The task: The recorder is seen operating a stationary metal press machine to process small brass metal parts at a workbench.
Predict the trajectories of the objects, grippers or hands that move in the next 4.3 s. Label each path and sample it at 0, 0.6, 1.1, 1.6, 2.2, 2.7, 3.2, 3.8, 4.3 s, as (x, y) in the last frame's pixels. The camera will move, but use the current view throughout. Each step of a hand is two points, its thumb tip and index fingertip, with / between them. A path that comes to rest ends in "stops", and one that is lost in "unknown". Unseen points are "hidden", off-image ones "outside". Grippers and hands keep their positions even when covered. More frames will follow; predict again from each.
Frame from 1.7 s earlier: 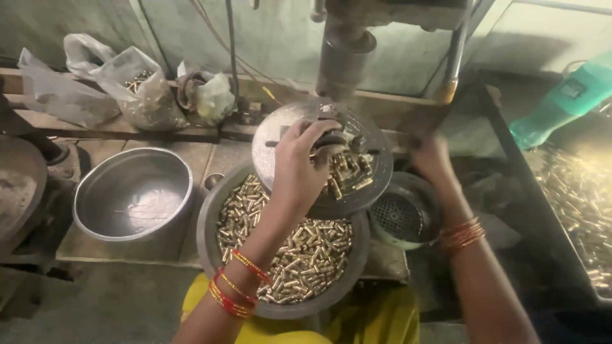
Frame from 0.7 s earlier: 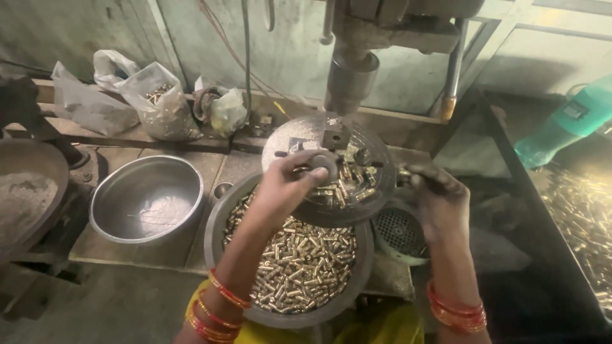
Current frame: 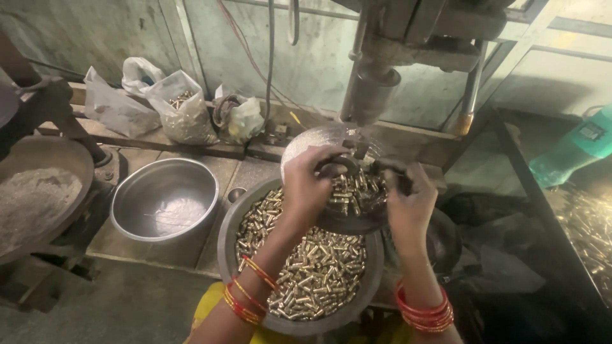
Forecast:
round dark metal holder: (338, 165) (351, 162) (354, 159) (350, 161) (350, 164) (327, 173) (345, 182) (341, 167) (354, 160)
small brass pin: hidden hidden hidden hidden hidden (428, 181) (373, 179) (365, 164) (356, 149)
left hand: (340, 168)/(345, 149) (352, 165)/(336, 120) (354, 161)/(337, 123) (350, 165)/(356, 147) (350, 171)/(359, 150) (333, 177)/(336, 163) (348, 185)/(360, 168) (337, 172)/(346, 154) (344, 161)/(332, 120)
right hand: (386, 174)/(388, 162) (433, 123)/(488, 93) (464, 44)/(460, 39) (422, 225)/(419, 220) (410, 246)/(423, 244) (438, 186)/(435, 179) (384, 178)/(387, 168) (388, 173)/(391, 163) (391, 178)/(386, 165)

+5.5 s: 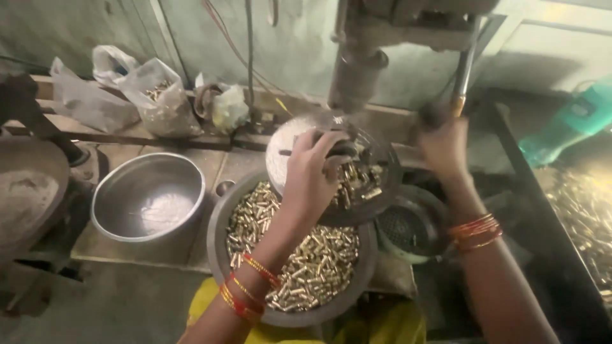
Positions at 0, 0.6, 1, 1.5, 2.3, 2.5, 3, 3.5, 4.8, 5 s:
round dark metal holder: (341, 149) (344, 148) (326, 165) (342, 171) (329, 148) (333, 155) (340, 146) stops
steel press lever with brass tip: (464, 75) (464, 70) (464, 70) (464, 70) (464, 70) (464, 70) (464, 70) (469, 49) (466, 70) (466, 70)
small brass pin: hidden hidden (421, 166) (365, 165) (344, 135) (343, 138) (343, 133) (345, 132) hidden hidden
left hand: (343, 157)/(340, 132) (343, 155)/(352, 137) (327, 171)/(333, 155) (341, 174)/(354, 154) (332, 157)/(334, 137) (331, 165)/(337, 144) (332, 146)/(325, 94) (340, 144)/(326, 96) (333, 152)/(347, 130) (334, 152)/(349, 131)
right hand: (417, 124)/(425, 115) (408, 210)/(408, 212) (417, 176)/(421, 157) (378, 163)/(379, 158) (390, 151)/(393, 144) (386, 153)/(387, 141) (386, 154)/(389, 149) (448, 69)/(495, 27) (381, 231)/(376, 229) (381, 227)/(374, 220)

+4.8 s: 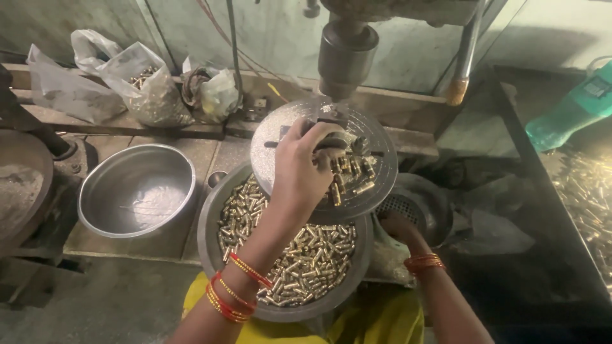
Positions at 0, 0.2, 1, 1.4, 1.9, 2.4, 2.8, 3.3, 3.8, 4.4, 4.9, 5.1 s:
round dark metal holder: (331, 144) (333, 144) (318, 166) (327, 180) (329, 168) (336, 147) (341, 141) (334, 144) (339, 145) (326, 147) (322, 166) (321, 166)
small brass pin: hidden hidden (425, 176) (366, 169) (364, 168) (351, 146) (341, 129) hidden hidden hidden hidden hidden
small brass pin: hidden hidden hidden hidden hidden hidden hidden hidden hidden hidden (361, 164) (345, 169)
left hand: (324, 153)/(339, 128) (325, 152)/(341, 129) (325, 174)/(325, 150) (327, 183)/(338, 162) (331, 174)/(334, 151) (322, 155)/(334, 135) (335, 146)/(320, 91) (336, 147)/(321, 97) (331, 152)/(342, 126) (339, 158)/(340, 136) (318, 166)/(328, 150) (319, 167)/(324, 154)
right hand: (380, 224)/(376, 221) (381, 219)/(373, 212) (426, 179)/(425, 170) (375, 179)/(378, 157) (368, 168)/(366, 149) (384, 166)/(376, 151) (399, 158)/(404, 149) (454, 14)/outside (405, 140)/(410, 132) (406, 188)/(404, 175) (369, 173)/(372, 155) (357, 180)/(346, 156)

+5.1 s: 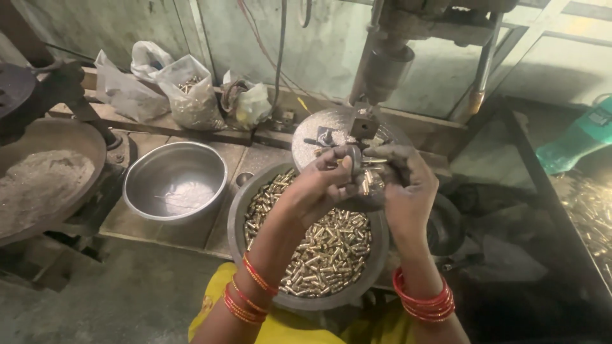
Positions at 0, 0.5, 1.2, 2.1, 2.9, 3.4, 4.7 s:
round dark metal holder: (352, 161) (357, 147) (363, 138) (363, 137) (362, 134) (346, 148) (366, 135)
small brass pin: (375, 161) (365, 131) (365, 128) hidden hidden hidden hidden
small brass pin: hidden hidden hidden hidden hidden (423, 165) (367, 125)
left hand: (351, 161)/(355, 152) (346, 157)/(359, 136) (361, 141)/(346, 94) (355, 142)/(352, 102) (355, 141)/(370, 123) (349, 151)/(353, 141) (358, 137)/(351, 92)
right hand: (383, 171)/(378, 149) (396, 166)/(391, 148) (394, 164)/(389, 149) (468, 34)/(472, 30) (385, 211)/(383, 206) (430, 173)/(433, 164) (397, 152)/(396, 139)

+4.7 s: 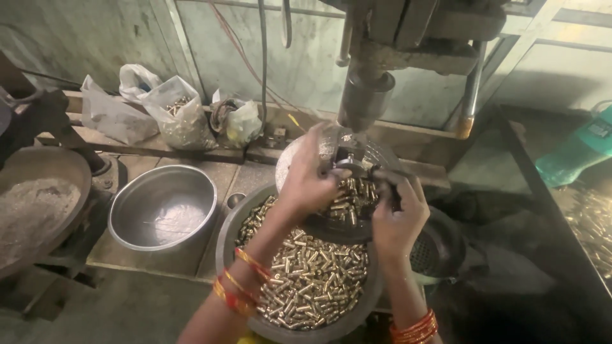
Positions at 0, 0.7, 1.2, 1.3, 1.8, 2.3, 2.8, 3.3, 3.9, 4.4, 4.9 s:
round dark metal holder: (350, 168) (349, 174) (345, 164) (339, 176) (283, 175) (285, 177) (265, 173) (254, 170) (273, 199) (286, 219) (281, 245)
handful of brass parts: (353, 199) (353, 199) (353, 199) (353, 199) (327, 195) (304, 198) (283, 189) (268, 194) (253, 198) hidden hidden
left hand: (342, 170)/(331, 123) (347, 171)/(334, 128) (351, 175)/(356, 159) (350, 185)/(355, 169) (286, 178)/(282, 170) (282, 178)/(280, 173) (260, 171)/(262, 167) (248, 173)/(275, 176) (248, 194)/(271, 181) (294, 221)/(290, 213) (290, 249)/(285, 240)
right hand: (384, 185)/(382, 171) (450, 56)/(461, 52) (440, 125)/(439, 115) (427, 162)/(430, 146) (348, 189)/(354, 172) (317, 188)/(322, 174) (288, 187)/(293, 166) (246, 179)/(259, 158) (257, 200)/(259, 170) (301, 289)/(286, 268) (429, 283)/(436, 265)

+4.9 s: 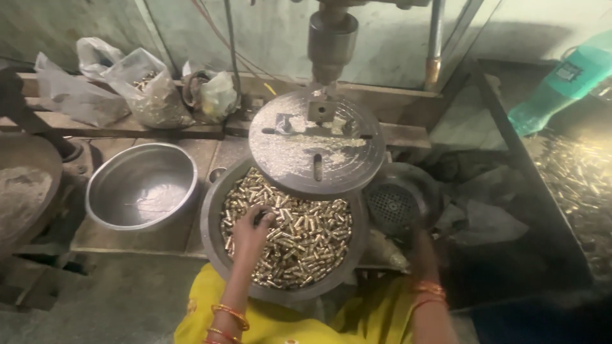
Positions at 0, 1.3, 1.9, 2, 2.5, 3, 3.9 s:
round dark metal holder: (264, 216) (278, 236) (316, 171) (324, 166) stops
left hand: (271, 216)/(266, 209) (281, 234)/(282, 226) (310, 169)/(316, 152) (324, 161)/(326, 152) (262, 119)/(259, 89) outside (329, 299)/(326, 285)
right hand: (409, 241)/(416, 223) (367, 267)/(378, 241) (328, 278)/(315, 265) (332, 279)/(319, 265) (319, 256)/(309, 242) (305, 265)/(306, 250) (310, 265)/(307, 250)

